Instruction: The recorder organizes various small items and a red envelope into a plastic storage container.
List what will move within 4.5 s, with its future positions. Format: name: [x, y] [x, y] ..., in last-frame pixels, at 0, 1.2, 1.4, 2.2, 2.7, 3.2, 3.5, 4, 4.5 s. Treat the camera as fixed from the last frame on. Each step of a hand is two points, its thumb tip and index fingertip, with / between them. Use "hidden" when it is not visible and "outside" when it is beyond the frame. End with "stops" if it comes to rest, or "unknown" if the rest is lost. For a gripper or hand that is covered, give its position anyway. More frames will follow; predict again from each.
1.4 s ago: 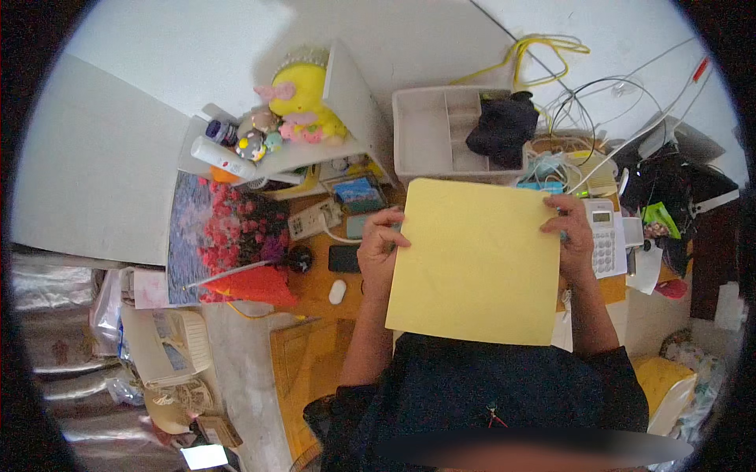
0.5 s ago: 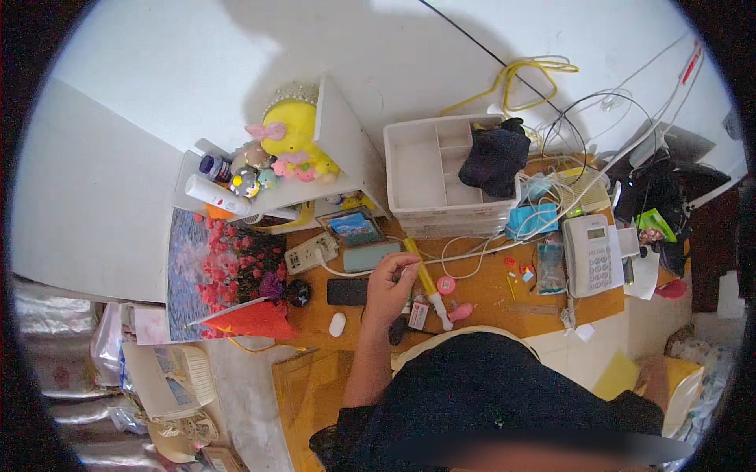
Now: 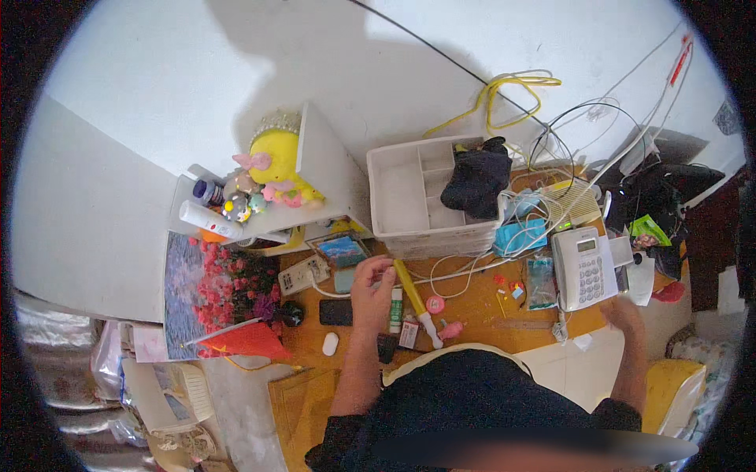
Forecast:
black cleaning cloth: [477, 179] [411, 146] [438, 150] [424, 102] [429, 90] [507, 119] [537, 130] [542, 121] [554, 127]
left hand: [394, 272]/[391, 264] [382, 204]/[371, 177] [383, 203]/[371, 177] [382, 203]/[373, 175] [379, 202]/[372, 177] stops
right hand: [605, 305]/[611, 311] [409, 154]/[401, 148] [453, 143]/[441, 139] [428, 116]/[417, 106] [425, 115]/[417, 103] [510, 122]/[507, 115] [543, 119]/[542, 99] [554, 103]/[549, 83] [570, 112]/[574, 101]

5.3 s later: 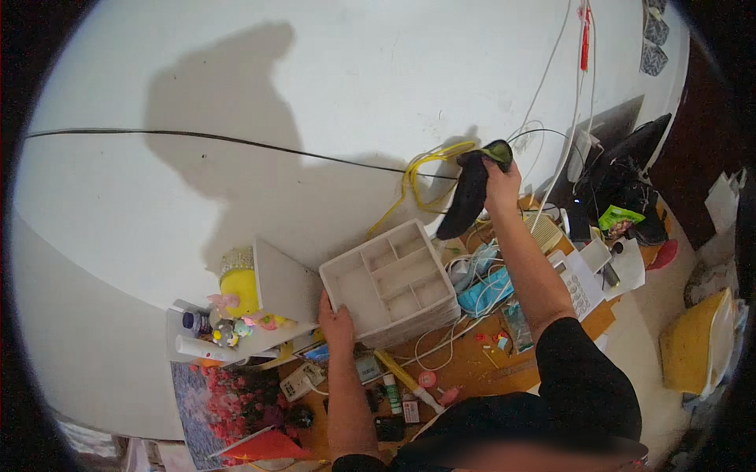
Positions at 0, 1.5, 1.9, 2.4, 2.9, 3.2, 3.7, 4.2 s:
black cleaning cloth: [471, 188] [456, 180] [472, 225] [471, 276] [513, 275] [510, 346] [497, 328] [450, 306]
white plastic drawer organizer: [387, 283] [391, 282] [392, 282] [388, 283] [400, 300] [417, 368] [411, 390] [409, 396]
left hand: [341, 307]/[328, 287] [344, 305]/[334, 287] [349, 308]/[344, 296] [344, 315]/[342, 299] [351, 350]/[340, 317] [370, 410]/[359, 381] [368, 432]/[355, 406] [368, 436]/[351, 413]
right hand: [482, 159]/[485, 152] [464, 178]/[454, 162] [484, 193]/[478, 175] [461, 250]/[451, 232] [505, 249]/[491, 216] [508, 342]/[497, 316] [506, 323]/[493, 302] [417, 291]/[417, 284]

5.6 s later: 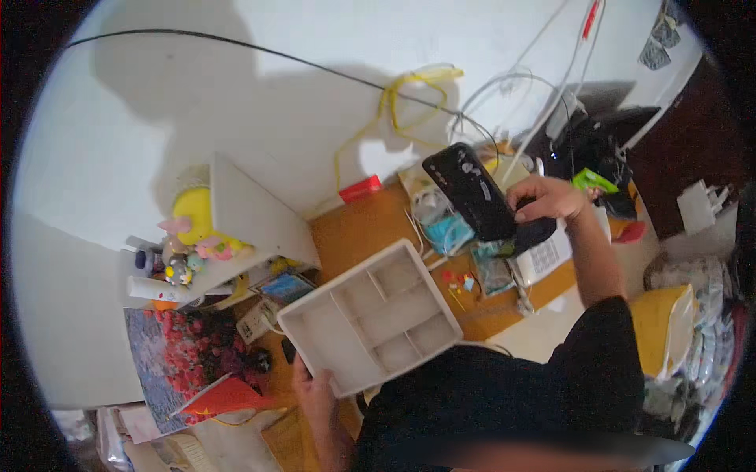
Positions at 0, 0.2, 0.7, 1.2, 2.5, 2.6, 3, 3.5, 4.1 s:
black cleaning cloth: [529, 234] [570, 259] [548, 288] [543, 318] [401, 247] [401, 247] hidden hidden hidden
black phone case: [469, 192] [522, 240] [506, 311] [495, 311] stops
red envelope: [360, 189] [360, 189] [360, 189] [360, 189] [364, 195] [365, 192] [375, 200] [321, 262] [357, 292]
left hand: [327, 367]/[314, 341] [325, 366]/[313, 341] [320, 372]/[305, 345] [326, 373]/[311, 348] [331, 374]/[313, 346] [332, 373]/[311, 345] [326, 366]/[289, 330] [336, 293]/[330, 278] [351, 294]/[360, 288]
right hand: [519, 221]/[517, 216] [561, 250]/[558, 243] [533, 316]/[534, 313] [535, 311]/[537, 297] [388, 188]/[381, 183] [394, 190]/[389, 185] [393, 192]/[386, 180] [340, 261]/[336, 262] [350, 252]/[348, 250]

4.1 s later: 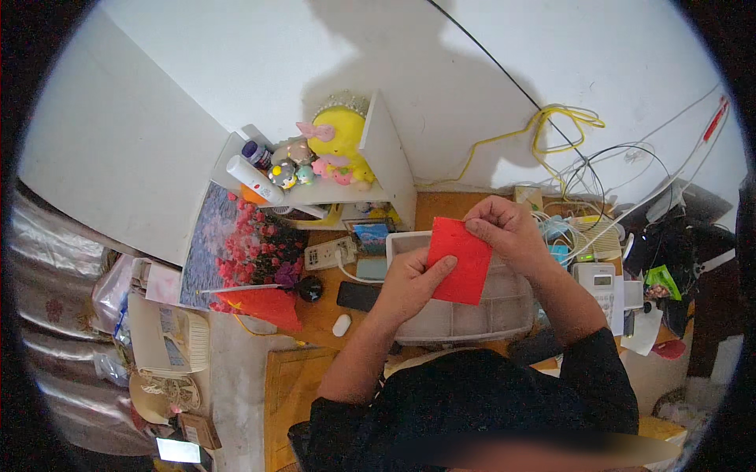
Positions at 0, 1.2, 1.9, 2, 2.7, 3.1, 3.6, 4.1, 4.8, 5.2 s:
red envelope: [458, 261] [464, 291] [464, 287] [463, 287] [463, 281] [460, 268] [452, 250] [443, 248] [445, 244] [455, 232]
left hand: [453, 260]/[459, 260] [452, 285]/[461, 277] [457, 293]/[456, 285] [456, 291]/[456, 285] [450, 287]/[453, 273] [449, 272]/[454, 256] [444, 259]/[447, 232] [394, 218]/[423, 203] [396, 212]/[438, 202] [409, 193]/[462, 181]
right hand: [469, 225]/[466, 223] [472, 266]/[465, 257] [474, 269]/[470, 259] [475, 269]/[471, 259] [478, 252]/[478, 238] [472, 264]/[464, 237] [480, 254]/[479, 239] [464, 260]/[463, 244] [473, 252]/[473, 232] [489, 237]/[489, 216]

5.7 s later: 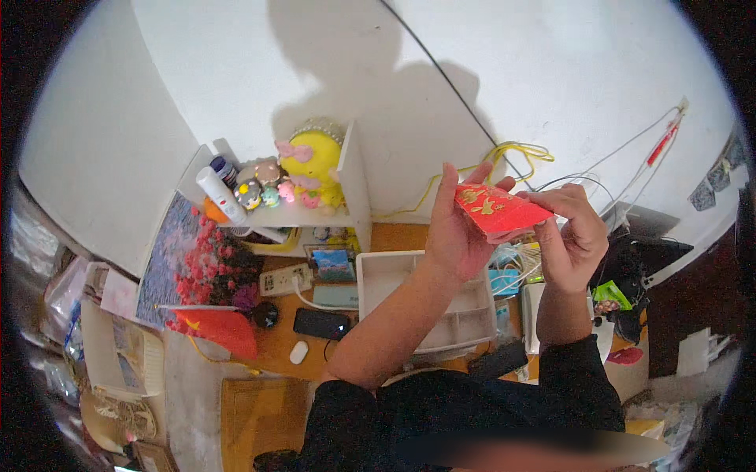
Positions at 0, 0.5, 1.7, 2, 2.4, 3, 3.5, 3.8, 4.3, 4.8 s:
red envelope: [499, 211] [499, 196] [464, 214] [476, 230] [456, 269] [443, 331] [434, 294] [386, 304] [390, 301] [390, 308]
left hand: [438, 166]/[492, 167] [438, 152]/[491, 157] [411, 180]/[467, 174] [417, 188]/[469, 188] [428, 262]/[438, 255] [433, 343]/[434, 334] [358, 331]/[355, 318] [356, 332]/[351, 318] [362, 327]/[355, 312] [367, 318]/[348, 289]
right hand: [532, 214]/[536, 198] [531, 200]/[533, 186] [488, 241]/[496, 200] [488, 234]/[493, 204] [472, 254]/[462, 229] [471, 327]/[463, 321] [458, 277]/[448, 259] [395, 280]/[381, 270] [430, 261]/[427, 255] [482, 249]/[482, 250]

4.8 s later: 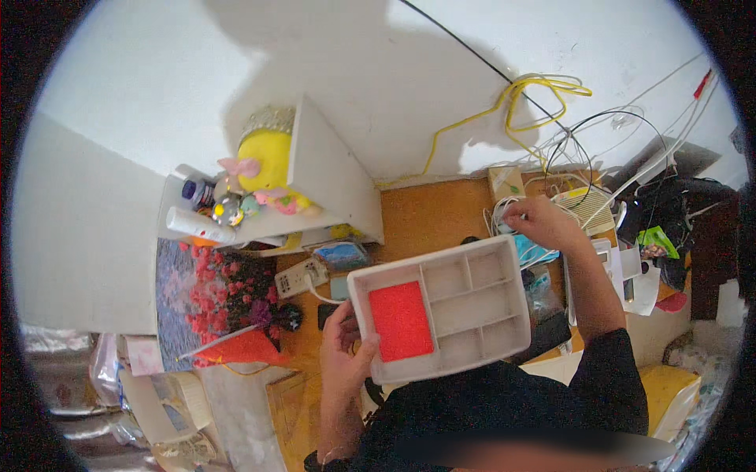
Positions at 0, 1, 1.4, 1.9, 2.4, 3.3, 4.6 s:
black cleaning cloth: [470, 240] [468, 260] [447, 215] [428, 211] [396, 204] [415, 199] [427, 259]
white plastic drawer organizer: [439, 309] [410, 330] [383, 341] [358, 342] [348, 342] [347, 342] [349, 329]
red envelope: [400, 321] [354, 343] [314, 361] [294, 376] [290, 380] [294, 378] [295, 367]
left hand: [377, 336]/[351, 303] [333, 361]/[326, 334] [295, 382]/[287, 348] [282, 396]/[270, 362] [279, 401]/[266, 369] [284, 402]/[271, 369] [285, 390]/[273, 356]
right hand: [509, 221]/[510, 218] [482, 290]/[476, 280] [460, 222]/[450, 199] [431, 237]/[425, 215] [413, 217]/[399, 197] [426, 212]/[412, 191] [435, 262]/[433, 254]

